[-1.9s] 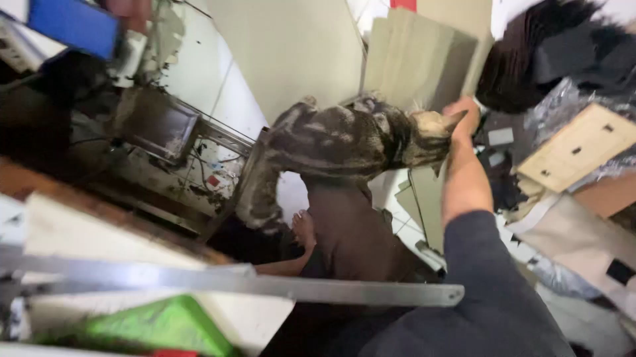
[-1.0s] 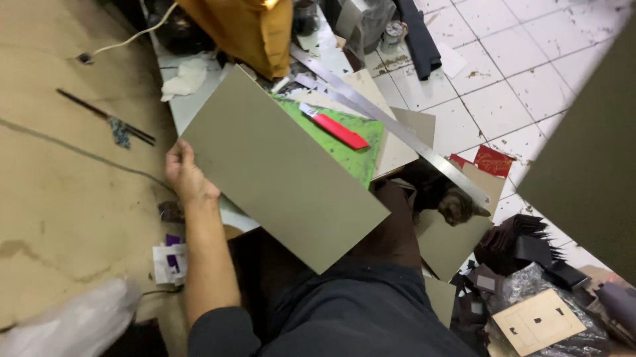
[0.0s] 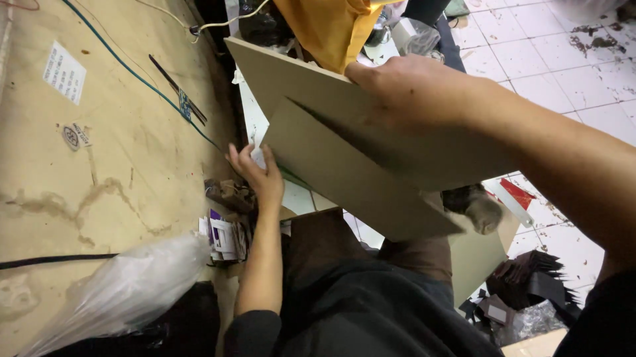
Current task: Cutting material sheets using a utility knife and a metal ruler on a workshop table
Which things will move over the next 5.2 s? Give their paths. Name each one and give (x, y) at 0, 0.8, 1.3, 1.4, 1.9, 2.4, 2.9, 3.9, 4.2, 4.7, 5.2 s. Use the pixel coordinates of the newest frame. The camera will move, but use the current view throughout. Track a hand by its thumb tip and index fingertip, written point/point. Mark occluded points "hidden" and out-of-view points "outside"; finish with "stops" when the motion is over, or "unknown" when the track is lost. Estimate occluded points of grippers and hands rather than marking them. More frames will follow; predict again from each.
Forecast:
narrow grey board sheet: (353, 174) (361, 193) (363, 150) (370, 146) (350, 147) (353, 150) (358, 154) hidden hidden hidden hidden
stack of large grey board sheets: (397, 129) (383, 136) (376, 118) (383, 113) (359, 108) (357, 119) (361, 124) (327, 175) (339, 175) (346, 164) (349, 159)
left hand: (267, 149)/(254, 144) (305, 139)/(272, 97) (289, 124)/(264, 90) (288, 120)/(265, 88) (263, 127)/(251, 115) (265, 129)/(253, 112) (268, 127)/(256, 113) (263, 120)/(259, 122) (287, 118)/(276, 119) (301, 108)/(295, 108) (304, 102)/(300, 101)
right hand: (367, 122)/(370, 89) (418, 295)/(417, 260) (458, 174)/(473, 169) (458, 169)/(517, 155) (445, 172)/(467, 147) (450, 177)/(457, 157) (454, 177)/(451, 167) (373, 247)/(376, 258) (376, 243)/(380, 254) (376, 230)/(375, 241) (375, 225)/(372, 236)

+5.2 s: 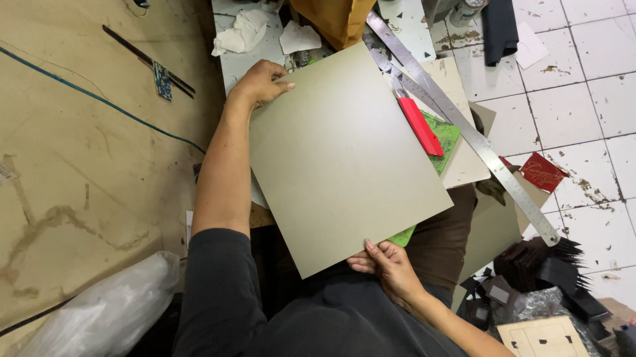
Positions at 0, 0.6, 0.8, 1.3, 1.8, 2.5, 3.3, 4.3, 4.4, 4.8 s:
stack of large grey board sheets: (343, 161) (335, 153) (330, 153) (331, 151) (323, 151) (343, 157) (348, 157) (339, 160) (341, 159) (342, 149)
red utility knife: (417, 123) (417, 123) (417, 123) (433, 115) (449, 174) (370, 246) (357, 249) (513, 166) (513, 169) (551, 200)
long metal ruler: (463, 127) (463, 127) (463, 127) (463, 127) (463, 127) (463, 127) (463, 127) (457, 122) (459, 123) (476, 119)
left hand: (293, 85)/(289, 81) (232, 92)/(212, 78) (233, 125)/(214, 118) (238, 133)/(226, 122) (234, 134)/(223, 125) (272, 98)/(261, 76) (294, 90)/(286, 74) (317, 108)/(306, 83) (321, 110)/(310, 85) (322, 111)/(310, 85)
right hand: (367, 242)/(363, 254) (414, 230)/(409, 224) (421, 150)/(432, 139) (427, 126)/(438, 118) (431, 185)/(441, 181) (377, 254)/(378, 226) (374, 238)/(367, 238) (494, 176)/(516, 179) (490, 181)/(523, 185) (525, 214)/(537, 184)

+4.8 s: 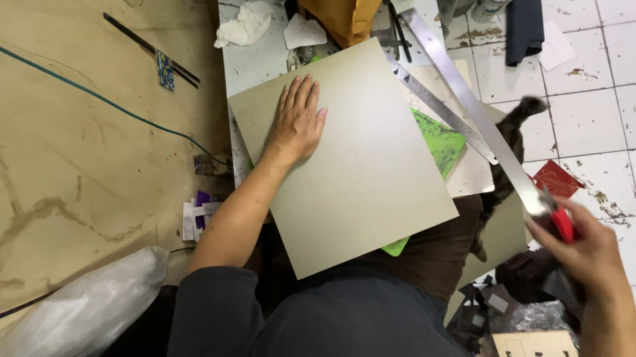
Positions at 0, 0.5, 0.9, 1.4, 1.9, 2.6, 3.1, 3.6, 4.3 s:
red utility knife: (560, 221) (443, 279) (395, 254) (394, 253) (393, 251) (397, 258) (402, 257) (393, 262) (419, 250)
long metal ruler: (487, 129) (389, 174) (371, 162) (371, 152) (375, 152) (390, 146) (388, 145) (374, 156) (366, 167)
left hand: (326, 110)/(316, 82) (321, 104)/(315, 83) (317, 105)/(315, 80) (322, 103)/(318, 80) (321, 102)/(318, 79) (320, 100)/(318, 79) (319, 100)/(317, 79) (319, 101)/(316, 79) (314, 99)/(311, 78)
right hand: (532, 230)/(548, 200) (424, 285)/(435, 253) (385, 258)/(397, 227) (385, 258)/(395, 225) (385, 257)/(394, 225) (385, 261)/(396, 230) (385, 260)/(396, 231) (379, 264)/(389, 234) (402, 252)/(411, 222)

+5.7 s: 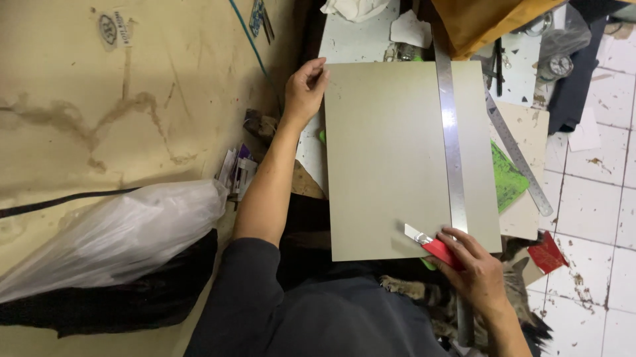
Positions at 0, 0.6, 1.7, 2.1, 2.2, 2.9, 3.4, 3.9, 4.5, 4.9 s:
red utility knife: (437, 249) (436, 250) (414, 251) stops
long metal ruler: (453, 169) (457, 184) (462, 177) (462, 178) (461, 177) (458, 176) (458, 169) (460, 176) stops
left hand: (326, 73)/(325, 60) (324, 80)/(319, 62) (331, 158)/(320, 139) (338, 250)/(330, 223) (340, 251)/(332, 224) (338, 253)/(328, 226) (330, 221)/(319, 198) (325, 82)/(319, 64) (323, 85)/(316, 67) (323, 87)/(315, 66)
right hand: (433, 259)/(439, 235) (435, 256)/(441, 236) (422, 258)/(421, 240) stops

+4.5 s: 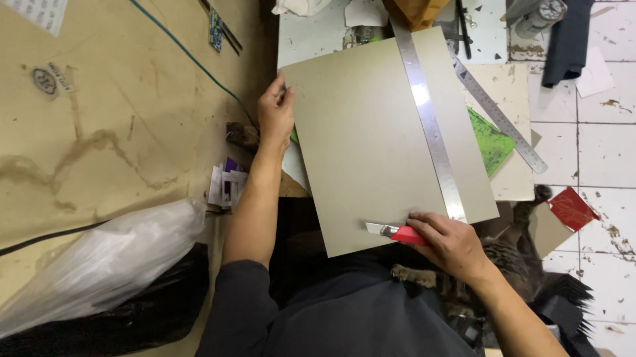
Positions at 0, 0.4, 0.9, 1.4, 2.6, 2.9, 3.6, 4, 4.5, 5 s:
left hand: (291, 88)/(281, 71) (290, 90)/(278, 71) (293, 90)/(279, 69) (293, 89)/(280, 68) (298, 91)/(280, 66) (299, 94)/(280, 69) (299, 94)/(281, 71) (298, 92)/(281, 71) (317, 164)/(292, 136) (331, 237)/(315, 211)

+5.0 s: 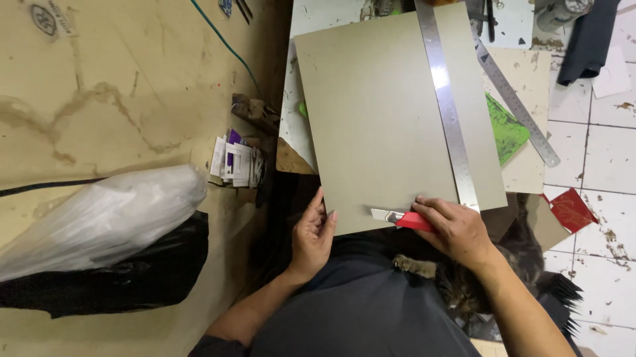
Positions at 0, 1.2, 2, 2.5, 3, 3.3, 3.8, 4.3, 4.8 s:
red utility knife: (410, 220) (412, 221) (414, 217) (490, 233) (458, 261) (432, 245) (429, 236) (432, 235) (435, 234)
long metal ruler: (452, 129) (461, 143) (464, 143) (458, 147) (427, 138) (407, 113) (406, 105) (406, 104) (405, 114)
left hand: (335, 216)/(321, 189) (355, 49)/(353, 25) (393, 42)/(392, 25) (403, 53)/(392, 26) (394, 48)/(390, 30) (377, 41)/(380, 38) (379, 49)/(392, 28) stops
right hand: (415, 227)/(413, 207) (417, 229)/(417, 207) (423, 222)/(418, 204) (468, 240)/(495, 213) (443, 263)/(464, 231) (421, 246)/(439, 216) (420, 237)/(439, 208) stops

